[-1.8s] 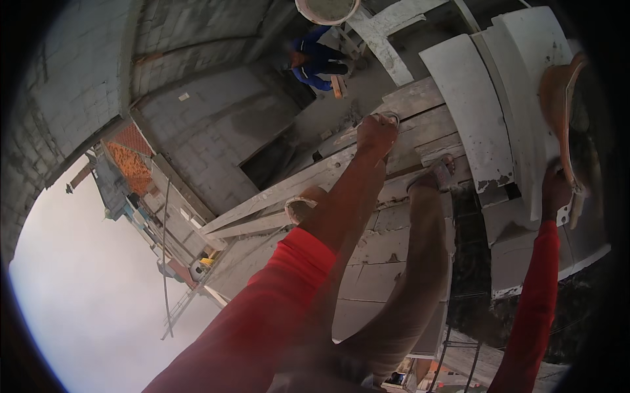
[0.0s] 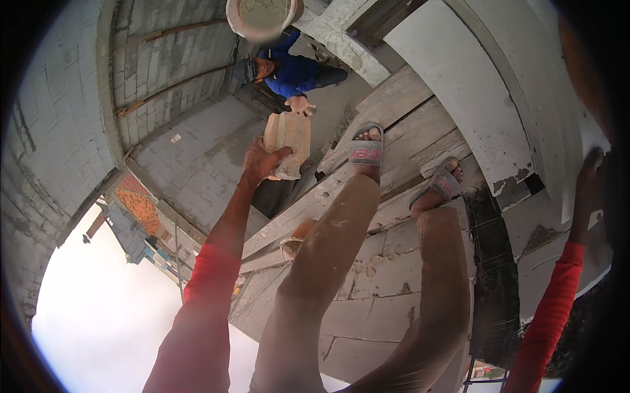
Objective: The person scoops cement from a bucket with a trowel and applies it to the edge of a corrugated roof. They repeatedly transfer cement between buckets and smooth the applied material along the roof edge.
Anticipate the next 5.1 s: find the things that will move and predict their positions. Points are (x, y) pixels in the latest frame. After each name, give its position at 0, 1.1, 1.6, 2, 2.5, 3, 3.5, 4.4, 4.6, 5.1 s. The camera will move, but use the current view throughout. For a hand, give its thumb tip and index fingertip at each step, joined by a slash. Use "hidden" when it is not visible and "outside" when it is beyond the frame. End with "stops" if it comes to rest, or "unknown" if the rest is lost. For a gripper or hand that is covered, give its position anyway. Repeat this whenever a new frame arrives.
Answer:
mortar-crusted brick: (293, 145) outside hidden hidden hidden (432, 387) (440, 352) (453, 342) (457, 333) (462, 315)
orange brick: (274, 140) outside outside outside (516, 371) hidden hidden hidden outside (530, 378)
left hand: (294, 152)/(271, 143) outside/(429, 392) outside/(480, 382) outside/(521, 377) (513, 387)/(553, 304) outside/(518, 377) unknown

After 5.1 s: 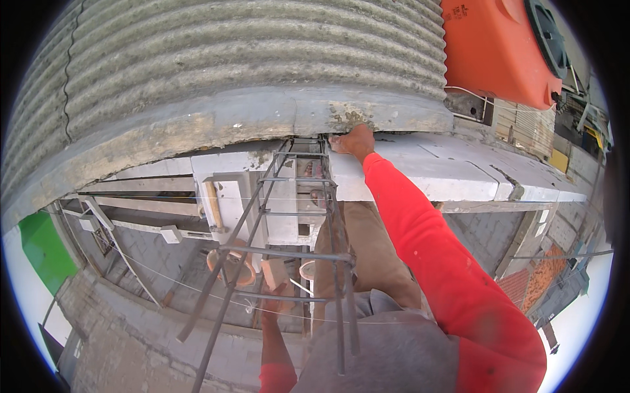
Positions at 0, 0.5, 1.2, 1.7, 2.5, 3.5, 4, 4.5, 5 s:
orange brick: (277, 278) (281, 272) (283, 274) (286, 272) (287, 270) (289, 269) (287, 266) (280, 264) (252, 224)
left hand: (285, 285)/(280, 275) (289, 278)/(284, 269) (290, 277)/(283, 268) (293, 277)/(289, 268) (293, 272)/(288, 263) (296, 270)/(290, 260) (294, 267)/(290, 259) (285, 265)/(280, 257) (243, 225)/(254, 215)
right hand: (332, 141)/(350, 138) (334, 142)/(347, 144) (335, 142)/(350, 143) (334, 141)/(349, 142) (336, 145)/(354, 141) (334, 142)/(349, 138) (333, 143)/(348, 139) (363, 116)/(377, 113) (371, 125)/(392, 129)

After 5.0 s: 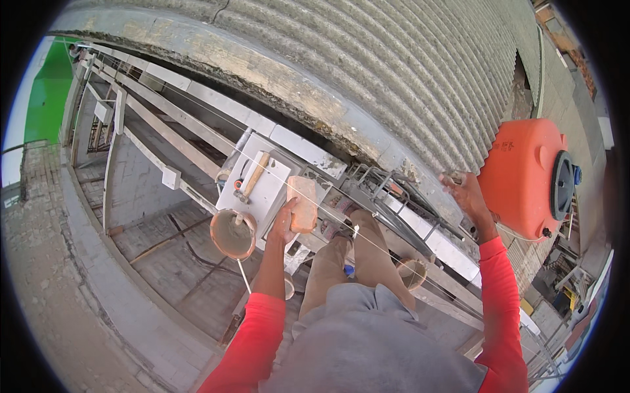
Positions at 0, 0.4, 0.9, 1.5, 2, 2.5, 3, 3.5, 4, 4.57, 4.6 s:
orange brick: (302, 203) (311, 168) (330, 153) (330, 149) (336, 151) stops
left hand: (297, 199)/(306, 198) (313, 167)/(308, 171) (335, 150)/(330, 155) (333, 140)/(324, 145) (339, 143)/(335, 153) (341, 149)/(334, 157) (342, 156)/(330, 157) (342, 155)/(331, 156) (343, 155)/(330, 156) (341, 155)/(332, 155) (338, 157)/(329, 157)
right hand: (442, 177)/(448, 187) (458, 206)/(457, 220) (447, 218)/(447, 235) (445, 225)/(444, 225) (441, 231)/(445, 225) (440, 229)/(439, 227) (438, 230)/(434, 230) (435, 223)/(432, 224) (436, 231)/(433, 228) (435, 229)/(435, 229) (438, 229)/(438, 228)

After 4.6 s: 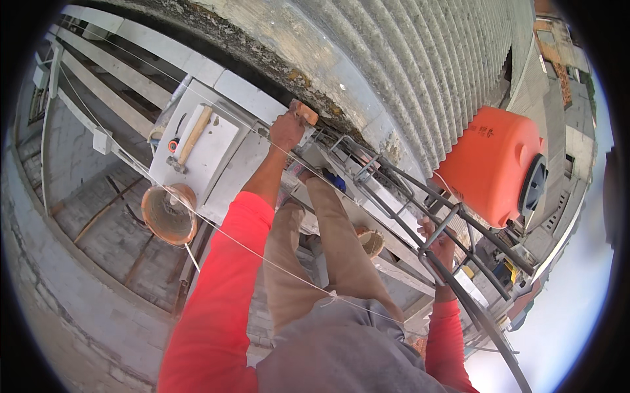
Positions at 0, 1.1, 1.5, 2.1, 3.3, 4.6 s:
orange cement bucket: (169, 213) (165, 198) (174, 255) (186, 306) (157, 303) (230, 238)
wooden-handled trowel: (174, 199) (174, 199) (174, 199) (244, 197) (226, 215) (371, 169)
left hand: (303, 114)/(290, 112) (177, 214)/(178, 215) (175, 269)/(181, 267) (172, 312)/(177, 306) (141, 333)/(137, 313) (204, 259)/(196, 245)

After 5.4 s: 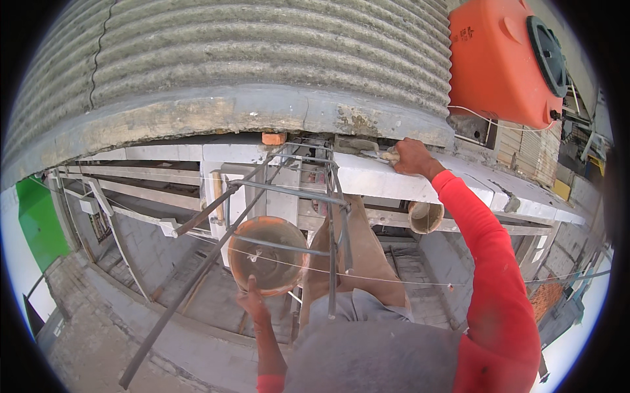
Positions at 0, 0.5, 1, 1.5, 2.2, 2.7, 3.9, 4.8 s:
orange cement bucket: (269, 255) (269, 252) (272, 246) (272, 242) (275, 240) (268, 239) (137, 370) (135, 373)
wooden-handled trowel: (372, 151) (374, 151) (375, 151) (373, 150) (370, 147) (404, 116) (124, 317) (111, 304)
left hand: (251, 277)/(248, 271) (253, 274)/(249, 269) (254, 267)/(253, 265) (256, 265)/(252, 261) (258, 262)/(259, 264) (253, 264)/(249, 256) (132, 381)/(149, 367) (127, 383)/(145, 371)
right hand: (397, 162)/(399, 154) (400, 162)/(399, 153) (404, 164)/(404, 157) (398, 162)/(400, 155) (393, 161)/(396, 154) (430, 142)/(434, 136) (157, 360)/(136, 350) (150, 347)/(123, 340)

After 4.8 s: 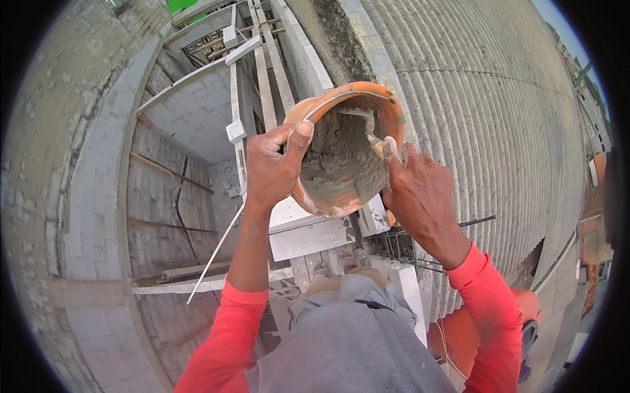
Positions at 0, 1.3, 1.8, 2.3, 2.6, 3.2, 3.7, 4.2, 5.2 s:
orange cement bucket: (343, 149) (288, 217) (285, 245) (287, 245) (305, 225) (334, 180) (303, 223) (311, 208) (312, 212)
wooden-handled trowel: (370, 133) (355, 229) (397, 225) (399, 227) (361, 250) (334, 214) (390, 221) (380, 234) (375, 231)
left hand: (308, 121)/(301, 151) (252, 216)/(263, 222) (254, 240)/(261, 247) (255, 241)/(263, 248) (275, 219)/(282, 230) (301, 175)/(294, 198) (272, 215)/(280, 225) (279, 203)/(285, 219) (280, 202)/(287, 217)
right hand: (397, 187)/(393, 157) (367, 255)/(361, 263) (385, 247)/(391, 249) (382, 256)/(397, 247) (365, 283)/(377, 260) (354, 234)/(357, 243) (382, 250)/(391, 242) (375, 265)/(386, 246) (376, 261)/(384, 247)

